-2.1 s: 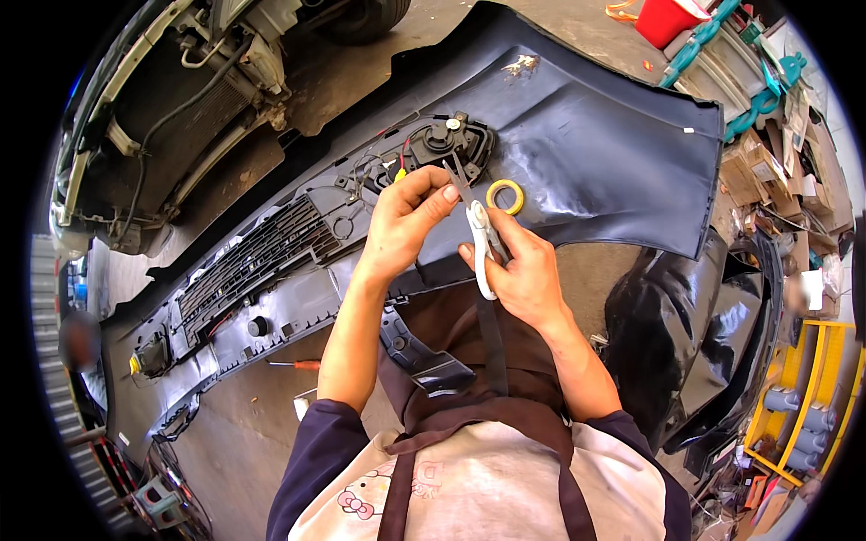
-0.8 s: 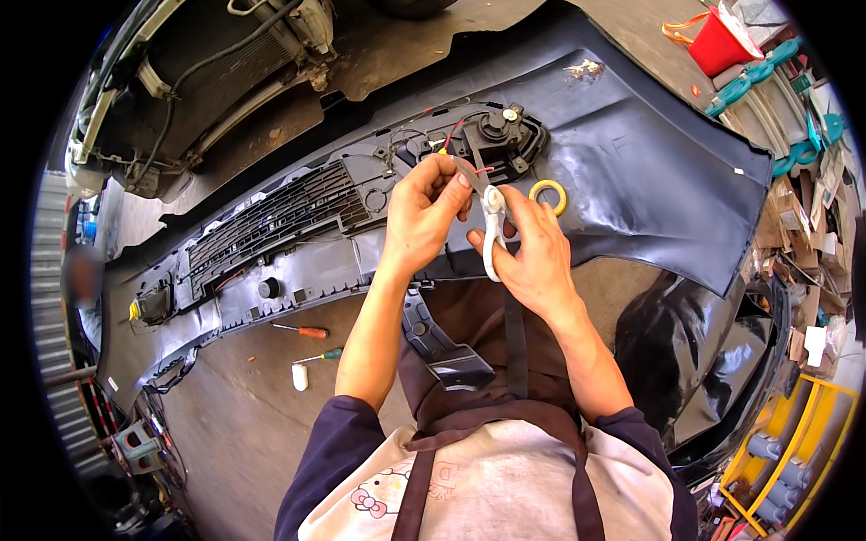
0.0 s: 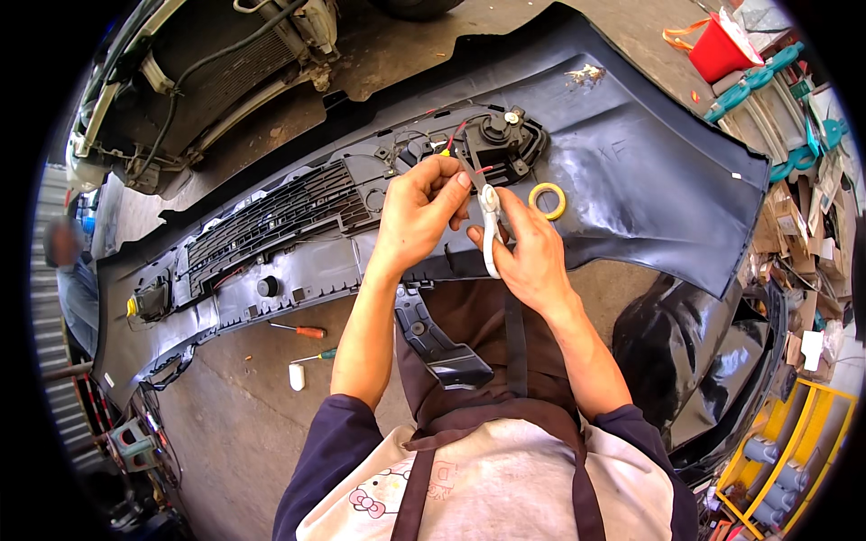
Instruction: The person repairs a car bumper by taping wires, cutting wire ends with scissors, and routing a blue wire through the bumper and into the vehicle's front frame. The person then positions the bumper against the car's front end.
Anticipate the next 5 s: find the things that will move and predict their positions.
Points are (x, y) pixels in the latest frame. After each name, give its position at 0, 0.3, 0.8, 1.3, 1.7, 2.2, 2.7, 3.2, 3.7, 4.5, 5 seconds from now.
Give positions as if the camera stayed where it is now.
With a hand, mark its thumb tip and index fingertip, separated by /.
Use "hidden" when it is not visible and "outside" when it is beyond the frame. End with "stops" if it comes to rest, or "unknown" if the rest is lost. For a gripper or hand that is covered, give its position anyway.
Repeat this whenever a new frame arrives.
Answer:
white-handled scissors: (489, 202) (488, 196) (482, 197) (500, 185) (485, 199) (491, 196) (524, 186) (498, 205) (496, 201) (497, 196) (494, 194)
thin red and black wire: (474, 172) (466, 169) (466, 165) (465, 154) (469, 156) (477, 164) (473, 168) (470, 165) (480, 168) (479, 164) (468, 166)
left hand: (466, 174)/(466, 184) (457, 169)/(464, 179) (456, 162)/(461, 177) (458, 155)/(459, 166) (466, 160)/(463, 159) (470, 170)/(468, 173) (462, 162)/(474, 173) (460, 169)/(468, 157) (475, 171)/(477, 165) (476, 166)/(480, 172) (467, 162)/(471, 174)
right hand: (474, 235)/(494, 194) (479, 228)/(494, 180) (472, 231)/(479, 201) (483, 218)/(484, 199) (468, 237)/(487, 202) (479, 228)/(492, 201) (510, 212)/(498, 206) (482, 239)/(504, 200) (482, 231)/(503, 201) stops

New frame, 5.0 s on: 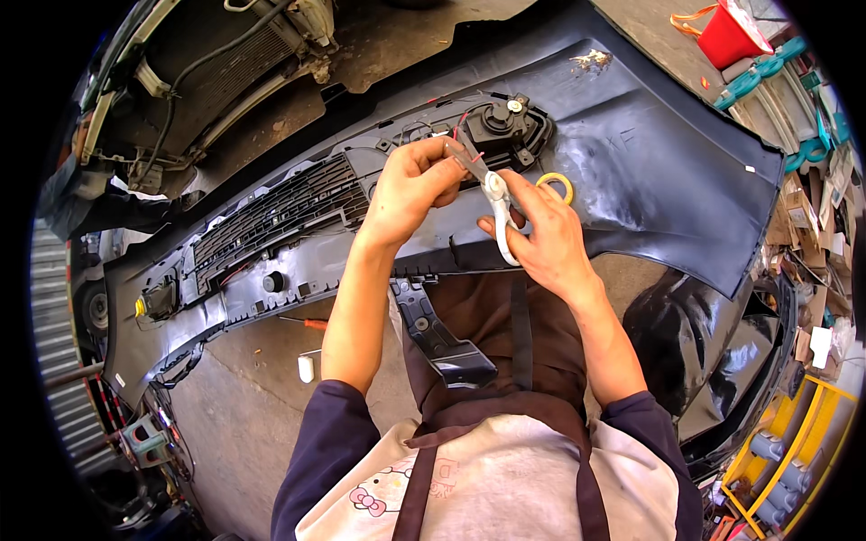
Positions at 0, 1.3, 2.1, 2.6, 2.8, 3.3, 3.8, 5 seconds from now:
white-handled scissors: (495, 188) (498, 194) (500, 186) (548, 163) (551, 176) (546, 183) (530, 202) (498, 167)
thin red and black wire: (467, 160) (479, 143) (484, 149) (483, 145) (480, 142) (476, 146) (383, 129) (300, 92)
left hand: (465, 156)/(470, 168) (475, 147)/(470, 148) (479, 153)/(480, 159) (473, 149)/(482, 153) (469, 147)/(484, 143) (466, 147)/(482, 144) (368, 143)/(372, 131) (271, 91)/(271, 87)
right hand: (485, 222)/(500, 176) (477, 231)/(497, 188) (492, 224)/(486, 209) (541, 186)/(514, 180) (545, 196)/(520, 185) (531, 209)/(516, 196) (509, 232)/(511, 208) (479, 200)/(498, 162)

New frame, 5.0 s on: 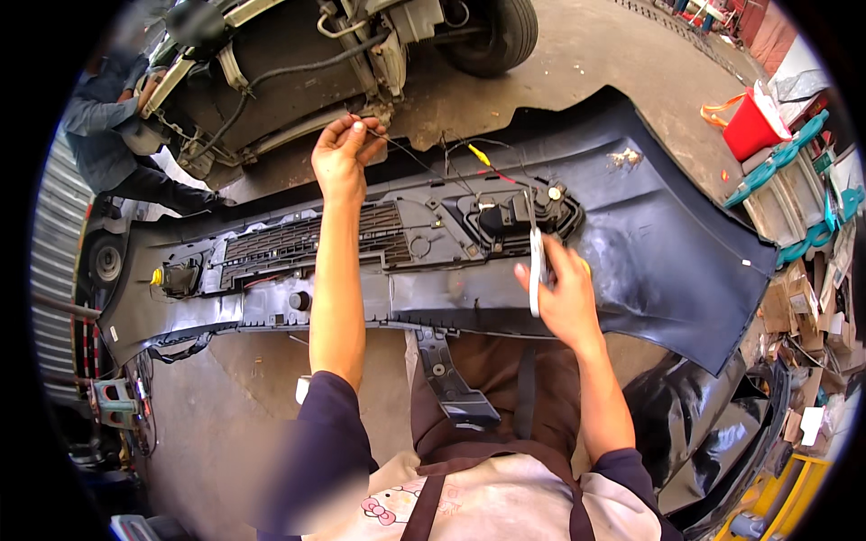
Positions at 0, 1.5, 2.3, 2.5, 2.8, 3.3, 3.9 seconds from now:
white-handled scissors: (536, 243) (451, 223) (470, 165) (470, 160) (483, 161) (490, 168) (463, 144)
thin red and black wire: (379, 135) (396, 92) (423, 120) (433, 120) (461, 122) (473, 139) (447, 116)
left hand: (355, 126)/(355, 122) (385, 91)/(384, 88) (411, 104)/(416, 105) (425, 108)/(432, 108) (440, 132)/(456, 129) (468, 143)/(470, 145) (437, 132)/(440, 137)
right hand: (516, 268)/(536, 239) (470, 241)/(468, 223) (488, 190)/(489, 160) (488, 185)/(490, 160) (482, 189)/(493, 168) (484, 194)/(499, 166) (464, 165)/(476, 147)

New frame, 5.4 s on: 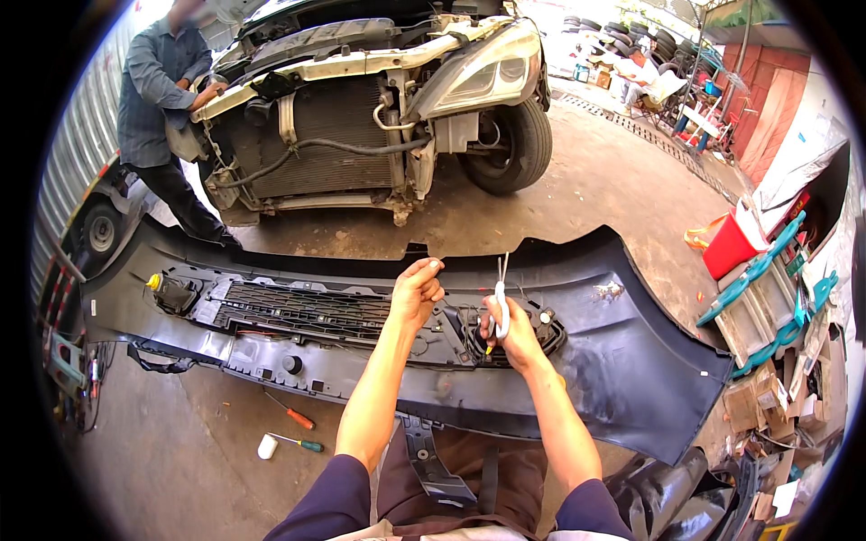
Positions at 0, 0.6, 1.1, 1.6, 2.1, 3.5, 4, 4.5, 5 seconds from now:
white-handled scissors: (501, 291) (478, 307) (480, 302) (481, 300) (486, 303) (548, 275) (553, 255) (498, 273) (455, 298)
thin red and black wire: (441, 262) (457, 270) (467, 282) (468, 278) (472, 284) (481, 293) (433, 280) (412, 286) (468, 258)
left hand: (435, 262)/(439, 265) (438, 264)/(458, 267) (463, 280)/(467, 279) (466, 279)/(468, 284) (470, 283)/(473, 293) (470, 292)/(475, 299) (426, 275)/(436, 278) (404, 279)/(413, 281) (457, 267)/(465, 267)
right hand: (489, 298)/(484, 303) (465, 327)/(483, 308) (470, 323)/(485, 305) (473, 322)/(487, 305) (481, 325)/(494, 305) (547, 284)/(529, 293) (539, 267)/(546, 271) (493, 293)/(503, 278) (455, 307)/(458, 279)

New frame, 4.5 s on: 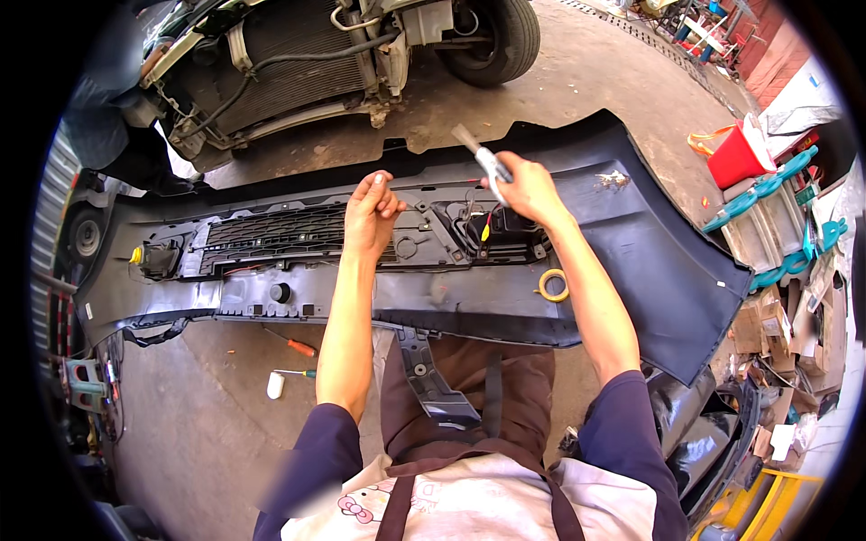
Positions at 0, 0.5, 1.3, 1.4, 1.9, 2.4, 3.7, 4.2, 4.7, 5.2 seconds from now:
white-handled scissors: (486, 160) (434, 188) (495, 180) (493, 186) (491, 186) (477, 178) (478, 189) (479, 187) (479, 191) (488, 196)
thin red and black wire: (388, 183) (447, 143) (445, 145) (451, 146) (476, 165) (460, 153) (462, 171) (462, 167) (466, 167) (469, 170)
left hand: (378, 177)/(389, 177) (436, 155)/(446, 155) (447, 153)/(455, 166) (453, 155)/(461, 170) (473, 173)/(479, 180) (452, 166)/(457, 167) (461, 178)/(465, 181) stops
right hand: (481, 181)/(492, 166) (436, 199)/(436, 166) (481, 208)/(493, 177) (487, 212)/(497, 185) (488, 213)/(497, 190) (479, 202)/(487, 183) (477, 214)/(489, 188) (475, 213)/(487, 182) (477, 214)/(481, 194) (490, 207)/(477, 216)

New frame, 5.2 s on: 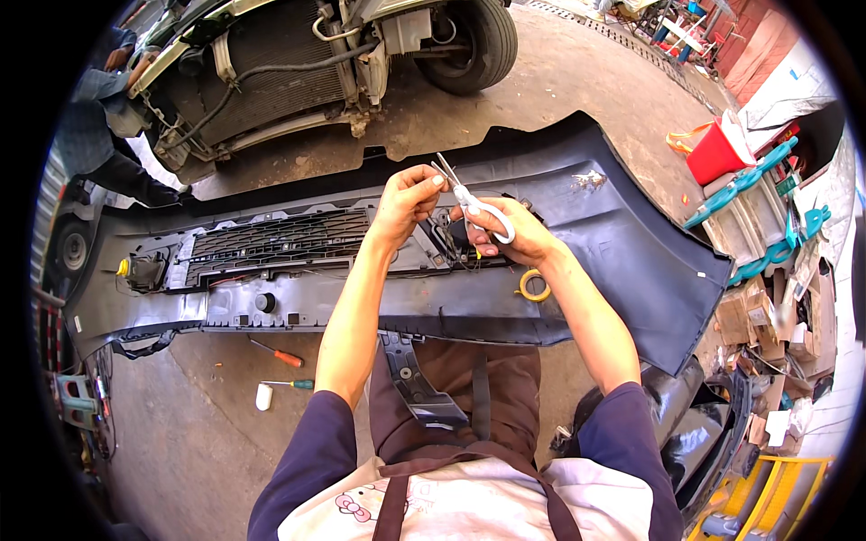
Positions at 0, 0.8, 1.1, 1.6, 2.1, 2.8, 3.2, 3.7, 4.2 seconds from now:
white-handled scissors: (464, 197) (570, 143) (677, 234) (650, 411) hidden hidden (539, 414) (539, 414) hidden
thin red and black wire: (447, 174) (432, 179) (413, 169) (392, 179) (429, 172) stops
left hand: (440, 178)/(442, 188) (421, 186)/(430, 190) (408, 170)/(418, 168) (380, 159)/(383, 145) (373, 201)/(346, 160) (386, 371)/(384, 348) (403, 371)/(395, 346) (374, 337)/(369, 324) (393, 348)/(374, 325)
right hand: (468, 210)/(455, 219) (577, 145)/(547, 147) (688, 236)/(668, 210) (659, 402)/(655, 392) (538, 404)/(544, 410) (539, 407)/(540, 411) (565, 384)/(566, 384) (590, 347)/(598, 332) (655, 346)/(658, 333)

